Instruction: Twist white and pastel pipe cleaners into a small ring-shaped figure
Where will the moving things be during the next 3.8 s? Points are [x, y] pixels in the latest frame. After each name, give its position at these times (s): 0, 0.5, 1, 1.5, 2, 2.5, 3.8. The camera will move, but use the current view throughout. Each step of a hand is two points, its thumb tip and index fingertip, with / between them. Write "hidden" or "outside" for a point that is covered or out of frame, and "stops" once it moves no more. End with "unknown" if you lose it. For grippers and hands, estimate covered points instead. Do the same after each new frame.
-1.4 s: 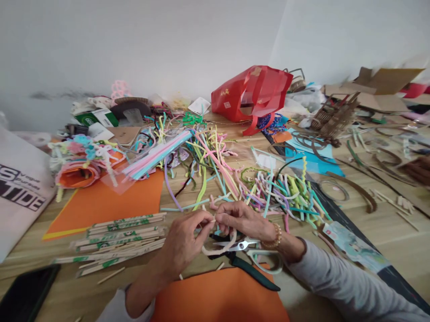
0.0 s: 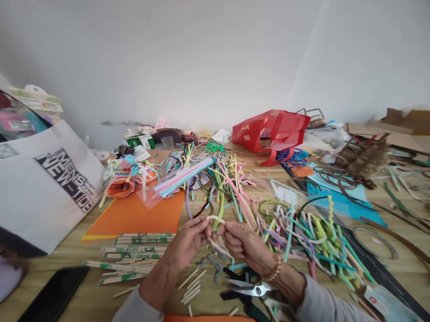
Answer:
white pipe cleaner ring: [218, 234] [223, 237] [221, 230] [220, 229] [235, 213] [234, 220] [230, 229]
left hand: [212, 223]/[211, 224] [213, 225]/[214, 230] [212, 221]/[220, 223] [214, 222]/[222, 229] [207, 219]/[209, 218] [217, 241]/[222, 242] [216, 253]/[220, 249]
right hand: [227, 222]/[222, 236] [232, 219]/[224, 228] [230, 223]/[227, 227] [229, 224]/[227, 229] [245, 205]/[240, 210] [241, 209]/[236, 214] [235, 219]/[230, 224]

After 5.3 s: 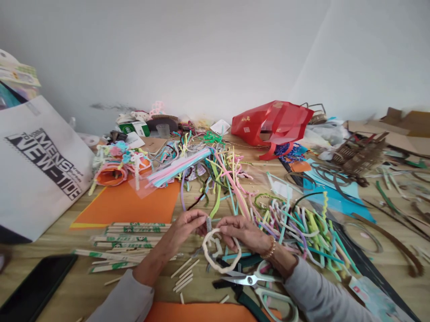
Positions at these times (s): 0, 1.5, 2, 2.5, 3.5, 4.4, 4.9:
white pipe cleaner ring: [222, 250] [211, 255] [210, 261] [209, 259] [208, 251] [209, 259] [210, 254]
short grey pipe cleaner piece: [209, 224] [220, 217] [226, 219] [226, 220] [220, 226] [219, 224] [226, 220]
left hand: [209, 219]/[210, 224] [218, 230]/[218, 238] [220, 235]/[217, 247] [218, 235]/[213, 247] [220, 230]/[219, 237] [219, 231]/[218, 241] [219, 235]/[223, 238]
right hand: [222, 229]/[216, 234] [220, 226]/[218, 221] [222, 221]/[221, 222] stops

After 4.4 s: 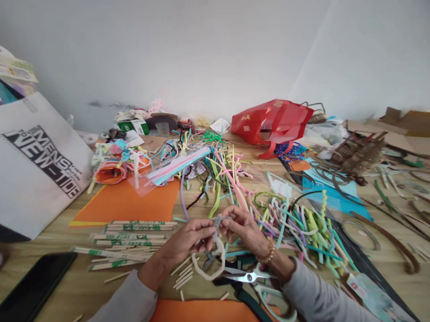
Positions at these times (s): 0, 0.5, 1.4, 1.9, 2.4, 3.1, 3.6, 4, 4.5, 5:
white pipe cleaner ring: [208, 257] [210, 252] [207, 249] [207, 248] [209, 244] [212, 241] [210, 239] [214, 247] stops
short grey pipe cleaner piece: [218, 222] [226, 218] [220, 218] [218, 225] [221, 216] [226, 214] [225, 217] [225, 221] [223, 224] [221, 224]
left hand: [219, 229]/[218, 239] [219, 233]/[222, 236] [217, 226]/[213, 233] [217, 227]/[213, 235] [216, 229]/[220, 229] [214, 225]/[214, 222] [213, 223]/[210, 223] [218, 229]/[211, 231] [222, 233]/[217, 228] [218, 230]/[213, 232]
right hand: [223, 222]/[222, 220] [224, 219]/[223, 222] [224, 222]/[223, 221] [217, 231]/[216, 228] [225, 219]/[224, 217] [225, 217]/[223, 217] [223, 222]/[221, 220] [222, 225]/[220, 224] [221, 228]/[220, 228] [220, 229]/[219, 225]

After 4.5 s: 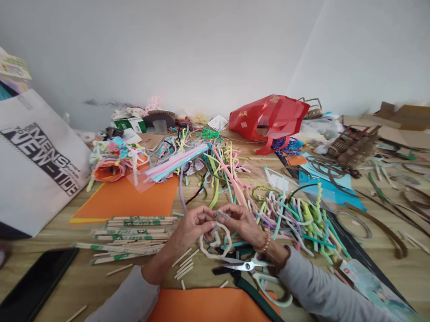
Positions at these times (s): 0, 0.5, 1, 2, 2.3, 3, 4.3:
white pipe cleaner ring: [215, 241] [213, 240] [212, 241] [206, 224] [206, 226] [211, 236] [214, 231]
left hand: [220, 225]/[216, 220] [217, 222]/[212, 224] [215, 223]/[213, 220] [205, 206]/[200, 210] [205, 207]/[201, 211] [216, 221]/[214, 223] [216, 222]/[214, 218]

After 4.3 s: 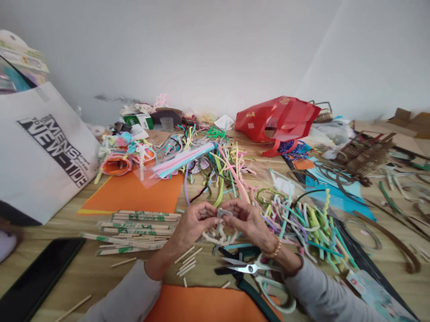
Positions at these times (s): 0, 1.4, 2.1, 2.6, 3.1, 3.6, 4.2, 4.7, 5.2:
short grey pipe cleaner piece: [224, 213] [225, 213] [226, 213] [224, 215] [228, 220] [230, 222] [232, 208] [230, 208] [234, 208]
left hand: [222, 222]/[219, 217] [219, 218]/[219, 221] [219, 218]/[220, 220] [218, 218]/[220, 218] [219, 220]/[223, 221] [220, 219]/[227, 218] [219, 222]/[227, 214] [220, 223]/[225, 221] [219, 221]/[223, 216]
right hand: [223, 219]/[223, 212] [223, 219]/[225, 223] [225, 217]/[226, 216] [227, 220]/[217, 213] [220, 220]/[217, 219] [223, 221]/[219, 222] [226, 209]/[228, 221] [224, 211]/[227, 223] [226, 211]/[227, 217]

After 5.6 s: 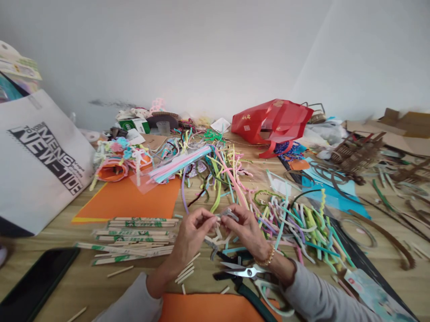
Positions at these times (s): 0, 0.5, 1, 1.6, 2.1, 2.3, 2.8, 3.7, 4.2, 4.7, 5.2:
white pipe cleaner ring: [219, 232] [220, 233] [219, 230] [220, 230] [219, 230] [216, 233] [218, 229] [218, 238] [217, 238] [220, 241] [216, 237]
short grey pipe cleaner piece: [230, 214] [229, 213] [226, 213] [227, 213] [226, 213] [227, 212] [227, 214] [219, 219] stops
left hand: [218, 219]/[217, 225] [219, 219]/[220, 219] [219, 220]/[218, 223] [218, 222]/[218, 225] [220, 221]/[220, 218] [214, 212]/[223, 222] [222, 222]/[220, 226] [219, 223]/[216, 224] [221, 227]/[220, 223] [222, 229]/[221, 232] [220, 230]/[223, 234]

